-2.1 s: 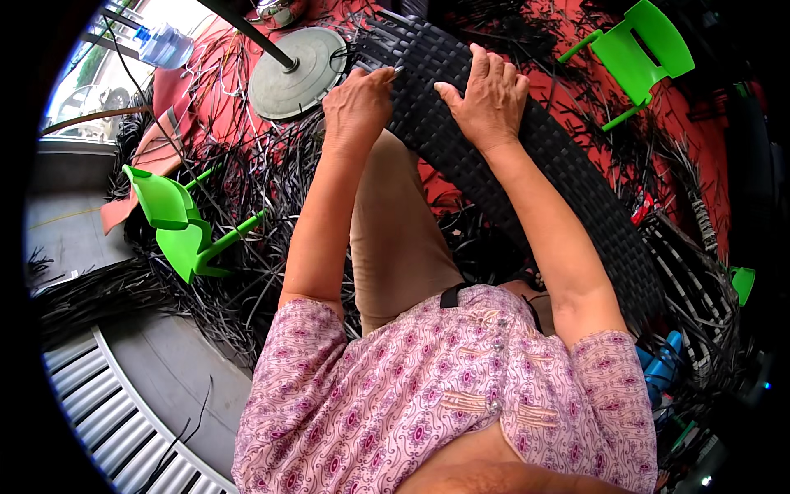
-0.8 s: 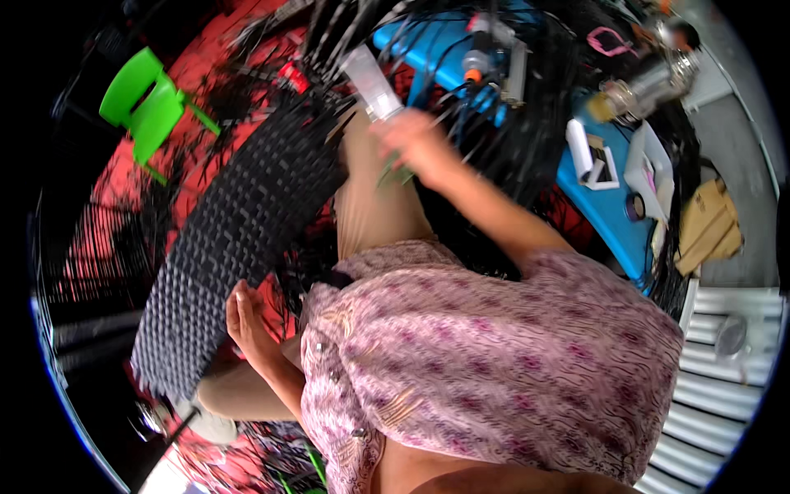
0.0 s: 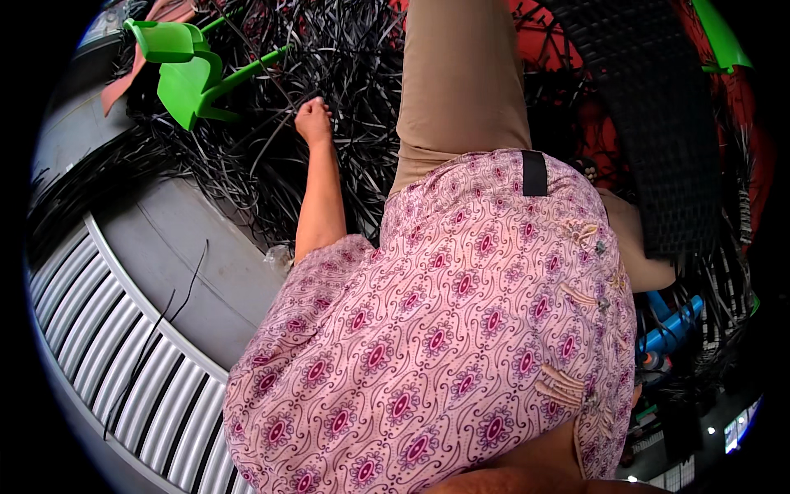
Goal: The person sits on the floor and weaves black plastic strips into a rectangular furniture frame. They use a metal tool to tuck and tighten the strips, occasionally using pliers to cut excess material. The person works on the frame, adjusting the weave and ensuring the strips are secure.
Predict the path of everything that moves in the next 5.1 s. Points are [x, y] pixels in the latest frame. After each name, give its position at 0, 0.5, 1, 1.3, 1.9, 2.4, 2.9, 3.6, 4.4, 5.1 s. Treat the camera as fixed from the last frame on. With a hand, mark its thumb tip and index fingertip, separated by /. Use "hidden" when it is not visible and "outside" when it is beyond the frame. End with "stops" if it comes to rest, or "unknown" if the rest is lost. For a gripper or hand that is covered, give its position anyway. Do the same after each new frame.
black woven furniture panel: [654, 105] [654, 105] [654, 105] [654, 105] [654, 105] [654, 105] [654, 105] [642, 49] [649, 53] [668, 44]
black plastic strip: hidden [337, 128] [338, 80] [471, 108] [708, 88] [737, 167] [703, 121] [647, 54] [650, 50] [671, 40]
left hand: [319, 98]/[322, 100] [363, 125]/[354, 123] [440, 34]/[452, 14] [593, 163]/[613, 141] outside unknown
right hand: [666, 376]/[662, 381] [688, 367]/[685, 376] [724, 188]/[687, 158] [677, 110]/[632, 90] [759, 340]/[764, 336] [728, 330]/[732, 320] [703, 281]/[702, 270] [692, 276]/[691, 271] [699, 277]/[696, 271] [710, 267]/[706, 262]

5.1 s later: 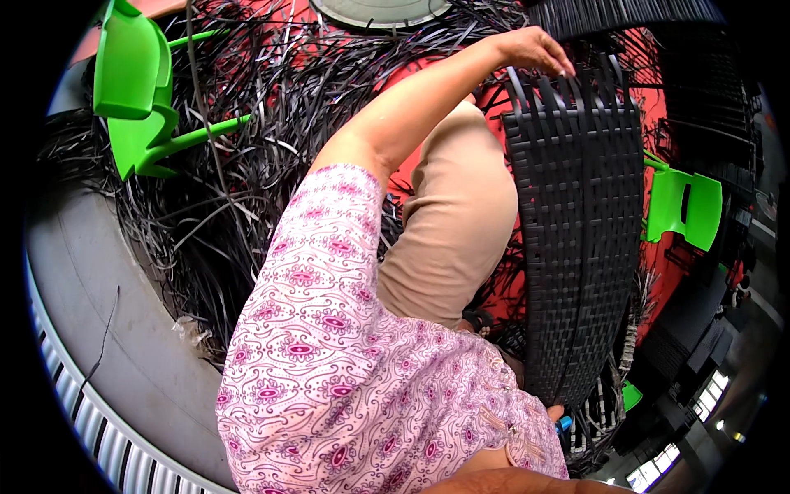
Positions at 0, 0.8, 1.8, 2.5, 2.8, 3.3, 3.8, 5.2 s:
black woven furniture panel: [580, 235] [556, 230] [563, 291] stops
black plastic strip: [584, 235] hidden [521, 453] [508, 419] [520, 424] [537, 429] [508, 458] [509, 447]
left hand: [566, 76]/[568, 75] [517, 40]/[522, 40] [521, 443]/[524, 440] [528, 374]/[529, 366] [516, 424]/[514, 420] [572, 417]/[574, 417] [560, 452]/[558, 450] [555, 432]/[549, 432]
right hand: [566, 389]/[563, 385] [557, 396]/[554, 391] [560, 464]/[576, 457] [503, 430]/[503, 425] [514, 435]/[525, 422] [517, 441]/[514, 432] [522, 449]/[526, 444] outside

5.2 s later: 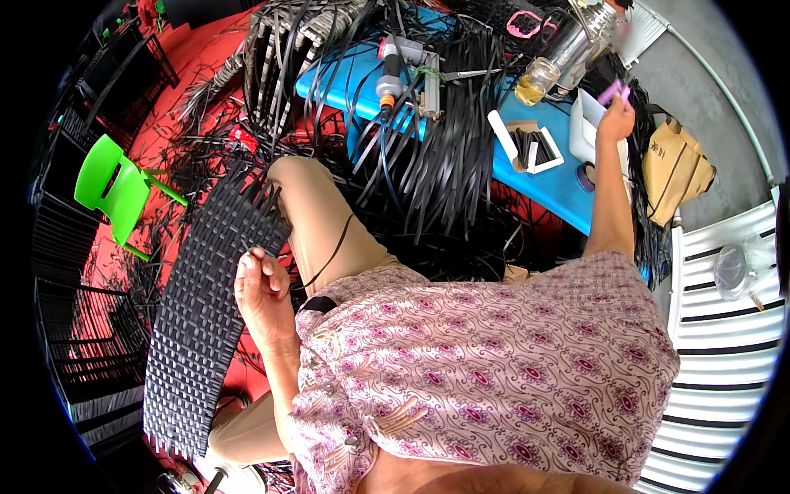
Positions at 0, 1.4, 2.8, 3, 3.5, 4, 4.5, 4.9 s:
black plastic strip: [333, 253] [287, 291] [285, 301] [288, 301] [313, 265] [322, 251] [320, 255] [320, 278]
pink-handled cutting pliers: [615, 93] [235, 242] [271, 270] [275, 267] [322, 147] [460, 80] [479, 93] [493, 103]
left hand: [246, 258]/[258, 253] [250, 267]/[258, 262] [254, 265]/[254, 257] [256, 266]/[256, 257] [250, 277]/[250, 271] [238, 278]/[244, 283] [246, 279]/[247, 281] [282, 277]/[286, 280]
right hand: [617, 92]/[615, 99] [278, 240]/[246, 237] [302, 294]/[285, 267] [305, 292]/[291, 265] [326, 184]/[337, 119] [449, 91]/[483, 77] [466, 62]/[479, 67] [467, 62]/[472, 68]

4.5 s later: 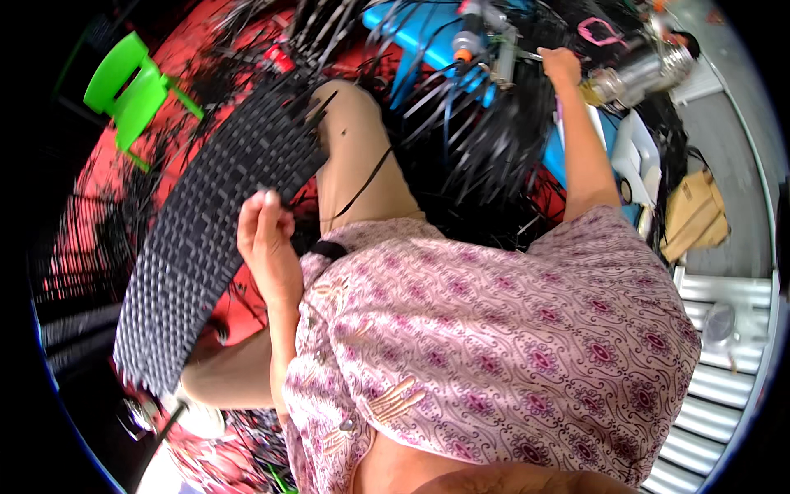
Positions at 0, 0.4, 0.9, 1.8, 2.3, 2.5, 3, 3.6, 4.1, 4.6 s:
metal weaving tool with green string: [528, 56] [523, 61] [329, 138] [253, 224] [261, 210] [276, 215] [278, 184] [254, 168] stops
black plastic strip: [360, 189] [356, 213] [355, 195] [327, 182] [293, 198] [299, 157] [292, 111] [295, 122] [294, 126] [301, 126]
pink-handled cutting pliers: [551, 83] [560, 97] [570, 114] stops
left hand: [270, 196]/[271, 198] [313, 203]/[316, 207] [300, 193]/[307, 195] [253, 209]/[262, 202] [261, 199]/[280, 195] [255, 207]/[288, 201] [272, 195]/[269, 183] [243, 193]/[246, 165] [243, 192]/[246, 166] [242, 173]/[248, 159]
right hand: [541, 49]/[550, 58] [538, 50]/[540, 57] [432, 72]/[424, 63] [298, 242]/[290, 221] [303, 203]/[300, 192] [317, 162]/[314, 157] [306, 113]/[308, 112] [306, 125]/[309, 126] stops

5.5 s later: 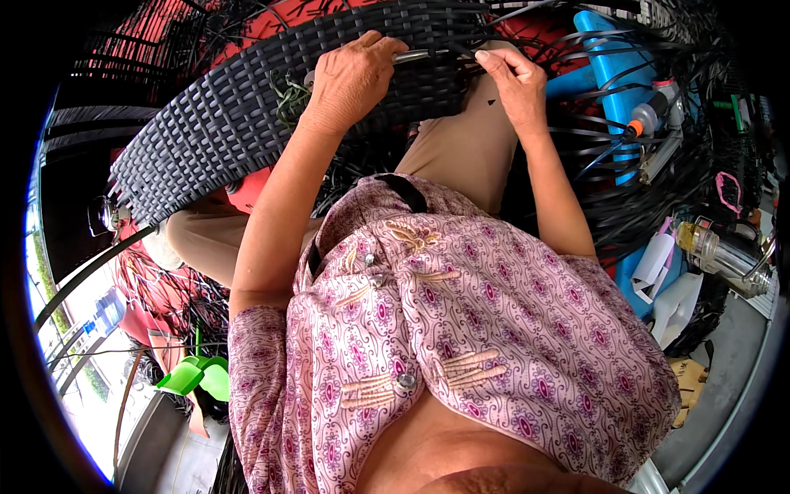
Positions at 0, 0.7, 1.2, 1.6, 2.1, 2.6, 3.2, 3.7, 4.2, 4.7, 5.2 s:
black woven furniture panel: [290, 86] [290, 86] [291, 88] [285, 91] [285, 91] [285, 91] [285, 91] [285, 93] [283, 94] [282, 93] [275, 100]
metal weaving tool with green string: [397, 58] [399, 57] [400, 62] [370, 73] [358, 63] [352, 62] [373, 60] [372, 61] [363, 67] [351, 80] [315, 82]
black plastic strip: [467, 54] [450, 50] [423, 52] [424, 35] [405, 38] [410, 32] [434, 49] [413, 52] [412, 51] [382, 62] [364, 46]
left hand: [388, 55]/[400, 46] [387, 56]/[396, 47] [381, 71]/[395, 57] [352, 82]/[364, 65] [337, 66]/[350, 54] [331, 66]/[345, 53] [360, 56]/[370, 48] [359, 55]/[363, 46] [346, 67]/[349, 62] [335, 85]/[340, 77] [291, 92]/[304, 75]
right hand: [480, 54]/[481, 61] [456, 46]/[468, 45] [432, 63]/[428, 49] [428, 32]/[429, 29] [410, 30]/[400, 28] [419, 26]/[402, 21] [435, 23]/[426, 19] [418, 52]/[419, 48] [421, 55]/[411, 38] [386, 66]/[384, 59] [359, 22]/[358, 10]

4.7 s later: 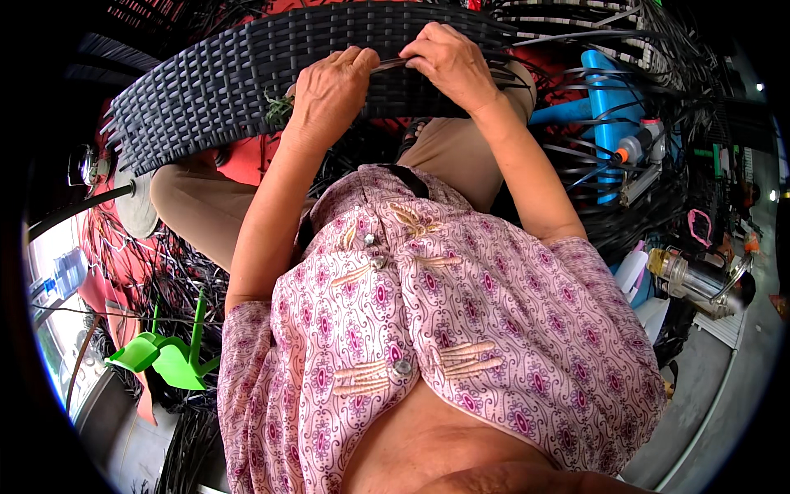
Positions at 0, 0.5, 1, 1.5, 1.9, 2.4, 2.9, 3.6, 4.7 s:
black woven furniture panel: [306, 67] [298, 71] [298, 71] [298, 71] [295, 75] [295, 73] [298, 73] [294, 74] [292, 76]
metal weaving tool with green string: [379, 67] [345, 61] [347, 54] [362, 56] [366, 58] [364, 59] [356, 59] [345, 82] [311, 58]
black plastic strip: [407, 59] [405, 37] [397, 34] [419, 49] [409, 54] [409, 54] [393, 56] [374, 54] [334, 36]
left hand: [363, 69]/[370, 62] [320, 65]/[336, 52] [331, 47]/[337, 43] [345, 51]/[352, 44] [348, 52]/[355, 45] [350, 53]/[356, 45] [341, 56]/[348, 49] [324, 80]/[332, 73] [296, 53]/[303, 48]
right hand: [410, 64]/[410, 57] [408, 14]/[408, 5] [399, 36]/[392, 29] [428, 38]/[420, 41] [417, 56]/[423, 54] [420, 54]/[427, 58] [399, 55]/[408, 53] [385, 59]/[376, 47] [343, 31]/[336, 32]

